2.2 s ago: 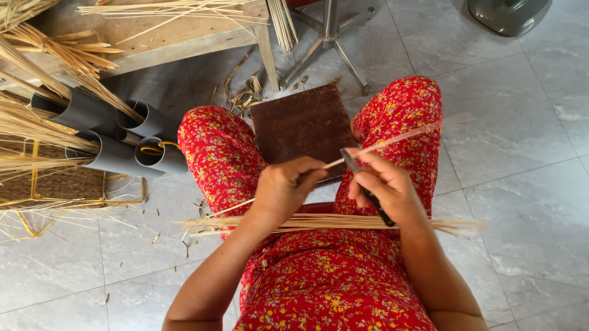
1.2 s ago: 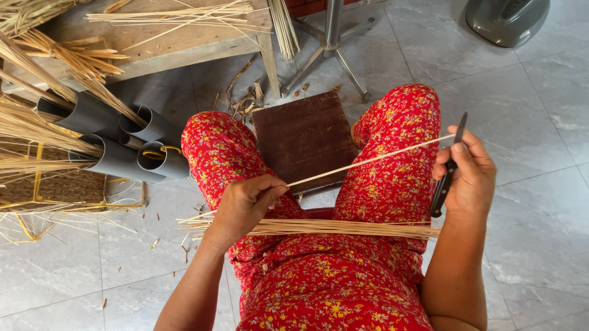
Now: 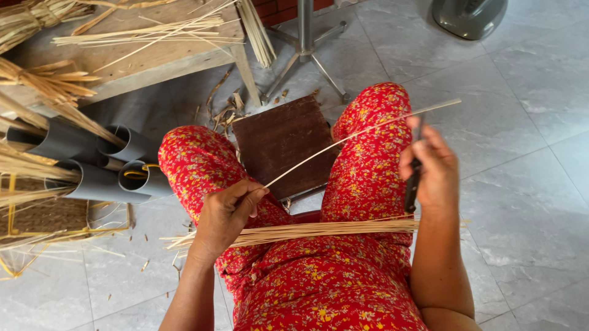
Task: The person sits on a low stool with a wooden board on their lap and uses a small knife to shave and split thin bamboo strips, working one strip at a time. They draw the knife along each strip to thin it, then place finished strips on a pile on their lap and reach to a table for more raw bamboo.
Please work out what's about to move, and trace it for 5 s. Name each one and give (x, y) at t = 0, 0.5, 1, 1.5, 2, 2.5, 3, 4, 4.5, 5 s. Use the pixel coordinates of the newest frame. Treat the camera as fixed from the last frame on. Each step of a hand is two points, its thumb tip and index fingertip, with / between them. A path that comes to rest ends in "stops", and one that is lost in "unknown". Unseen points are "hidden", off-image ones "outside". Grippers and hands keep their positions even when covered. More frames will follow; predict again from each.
small black-handled knife: (415, 164) (359, 181) (446, 152) (348, 196) (396, 166) (353, 194) (405, 160) (347, 182) (423, 154) (336, 199)
thin bamboo strip: (318, 154) (333, 165) (314, 173) (332, 171) (333, 166) (340, 170) (325, 171) (330, 162) (313, 172) (348, 164)
left hand: (261, 193)/(263, 192) (291, 198)/(292, 196) (274, 198)/(275, 194) (304, 195)/(302, 184) (291, 193)/(289, 183) (306, 196)/(308, 195) (280, 201)/(282, 201) (284, 197)/(289, 196) (258, 201)/(265, 201) (293, 196)/(297, 196)
right hand: (418, 143)/(414, 122) (351, 166)/(338, 159) (455, 132)/(453, 120) (339, 182)/(326, 172) (395, 147)/(389, 133) (347, 183)/(335, 166) (405, 143)/(402, 131) (340, 168)/(328, 160) (426, 135)/(424, 120) (329, 188)/(317, 171)

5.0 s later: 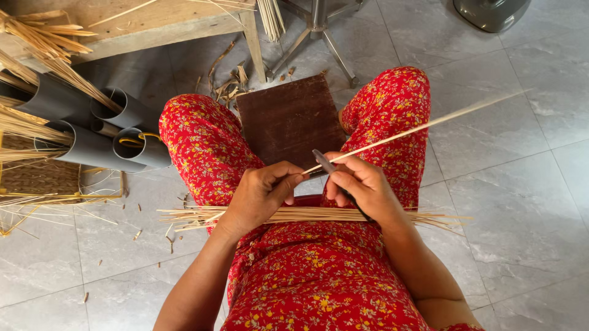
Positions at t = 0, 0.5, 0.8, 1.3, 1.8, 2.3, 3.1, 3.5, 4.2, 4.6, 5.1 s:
small black-handled knife: (342, 185) (403, 154) (434, 149) (353, 170) (422, 151) (334, 191) (367, 155) (367, 158) (366, 164) (350, 174) (345, 173)
thin bamboo strip: (359, 150) (321, 155) (282, 151) (342, 146) (212, 98) (213, 104) (293, 118) (235, 161) (320, 113) (326, 123) (323, 123)
left hand: (298, 178)/(303, 178) (264, 185)/(271, 183) (243, 175)/(250, 174) (279, 180)/(284, 179) (216, 134)/(225, 122) (249, 116)/(244, 111) (172, 127)/(186, 141) (294, 147)/(295, 119) (319, 122)/(326, 95) (324, 133)/(328, 109) (322, 133)/(324, 110)
right hand: (336, 173)/(325, 154) (403, 135)/(400, 120) (435, 127)/(438, 104) (345, 156)/(333, 144) (431, 130)/(422, 119) (326, 181)/(311, 154) (359, 136)/(351, 111) (277, 168)/(269, 166) (371, 148)/(360, 103) (361, 156)/(343, 108) (356, 155)/(338, 111)

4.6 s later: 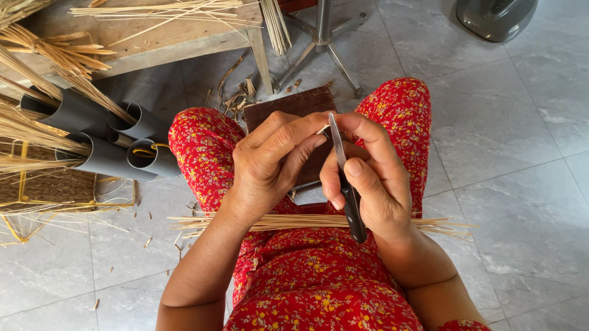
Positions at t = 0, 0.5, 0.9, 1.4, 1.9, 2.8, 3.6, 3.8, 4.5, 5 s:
small black-handled knife: (345, 177) (341, 177) (342, 178) (338, 179) (337, 179) (341, 175) (338, 176) (341, 174) (336, 144) (308, 109)
thin bamboo strip: (322, 130) (320, 130) (321, 129) (319, 132) (318, 132) (324, 131) (326, 135) (315, 133) (287, 171) (302, 157)
left hand: (321, 139)/(324, 117) (319, 139)/(319, 118) (317, 136)/(319, 117) (315, 138)/(315, 122) (316, 135)/(312, 124) (322, 139)/(318, 125) (318, 140)/(316, 132) (310, 149)/(297, 126) (226, 200)/(218, 229) (268, 155)/(279, 137)
right hand: (354, 160)/(338, 116) (350, 160)/(334, 119) (351, 160)/(332, 120) (344, 161)/(328, 123) (342, 159)/(326, 124) (347, 153)/(330, 125) (341, 153)/(326, 127) (344, 161)/(333, 134) (332, 122)/(328, 108) (311, 135)/(317, 115)

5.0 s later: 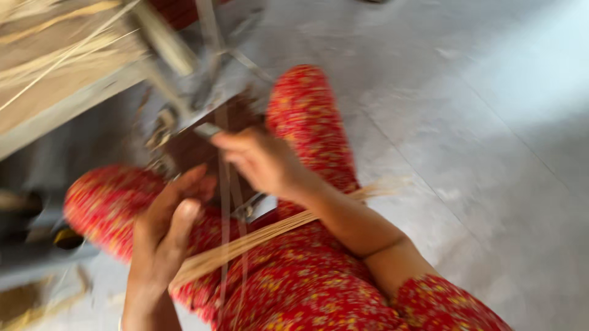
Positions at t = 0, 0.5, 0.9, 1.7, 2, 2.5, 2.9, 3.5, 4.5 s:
small black-handled knife: (214, 134) (224, 140) (244, 121) (308, 88) (319, 86) (311, 127) (250, 197) (253, 175) (346, 112)
thin bamboo strip: (228, 184) (215, 142) (231, 125) (242, 147) (244, 148) (178, 136) (202, 136) (211, 135) (208, 159)
left hand: (186, 200)/(196, 174) (192, 185)/(213, 186) (190, 200)/(208, 205) (185, 222)/(200, 228) (184, 223)/(197, 230) (175, 213)/(193, 208) (185, 214)/(200, 208) (187, 215)/(201, 211) (188, 217)/(204, 216)
right hand: (230, 158)/(224, 137) (229, 159)/(224, 137) (245, 137)/(242, 115) (303, 90)/(310, 61) (313, 86)/(321, 57) (298, 100)/(292, 75) (235, 197)/(210, 172) (243, 174)/(226, 157) (338, 88)/(331, 74)

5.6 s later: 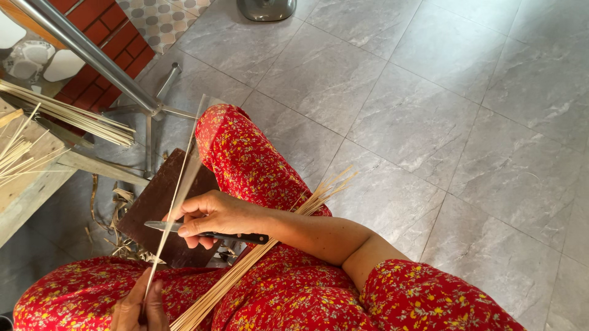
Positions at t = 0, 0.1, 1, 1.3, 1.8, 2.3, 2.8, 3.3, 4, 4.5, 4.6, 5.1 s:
small black-handled knife: (206, 233) (205, 234) (185, 234) (215, 195) (251, 155) (188, 250) (212, 198) (255, 152) (195, 224) (267, 156) (278, 144) (220, 250)
thin bamboo strip: (175, 207) (170, 207) (140, 209) (151, 217) (113, 225) (146, 214) (154, 217) (148, 222) (155, 214) (165, 217) (164, 228) (190, 204)
left hand: (154, 285)/(145, 276) (151, 284)/(144, 276) (149, 298)/(161, 290) (148, 303)/(161, 294) (134, 300)/(149, 294) (150, 296)/(162, 289) (148, 303)/(161, 296) (148, 302)/(162, 293) (150, 297)/(163, 292) (160, 312)/(171, 305) (162, 308)/(174, 300) (184, 278)/(188, 272)
right hand: (183, 230)/(166, 225) (181, 232)/(163, 227) (175, 236)/(159, 230) (197, 187)/(187, 186) (234, 141)/(221, 134) (178, 256)/(153, 248) (198, 193)/(182, 189) (240, 139)/(229, 129) (182, 227)/(166, 224) (250, 133)/(237, 125) (263, 126)/(251, 115) (202, 255)/(177, 245)

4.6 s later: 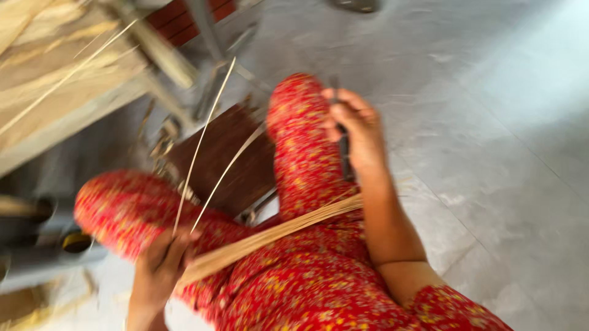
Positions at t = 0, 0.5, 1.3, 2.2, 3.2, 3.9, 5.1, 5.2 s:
small black-handled knife: (341, 131) (253, 209) (259, 189) hidden (265, 165) (287, 164) (200, 191) (201, 190)
thin bamboo strip: (207, 170) (242, 157) (222, 159) (195, 197) (218, 167) (199, 161) (209, 191) (208, 192)
left hand: (184, 239)/(195, 237) (213, 221)/(217, 217) (210, 213)/(222, 208) (195, 223)/(203, 217) (197, 233)/(203, 232) (188, 224)/(200, 221) (224, 208)/(241, 210) (226, 206)/(241, 209)
right hand: (335, 108)/(327, 94) (236, 207)/(217, 189) (242, 179)/(228, 169) (216, 145)/(205, 132) (250, 152)/(239, 143) (272, 148)/(258, 136) (212, 196)/(186, 179) (213, 198)/(187, 179)

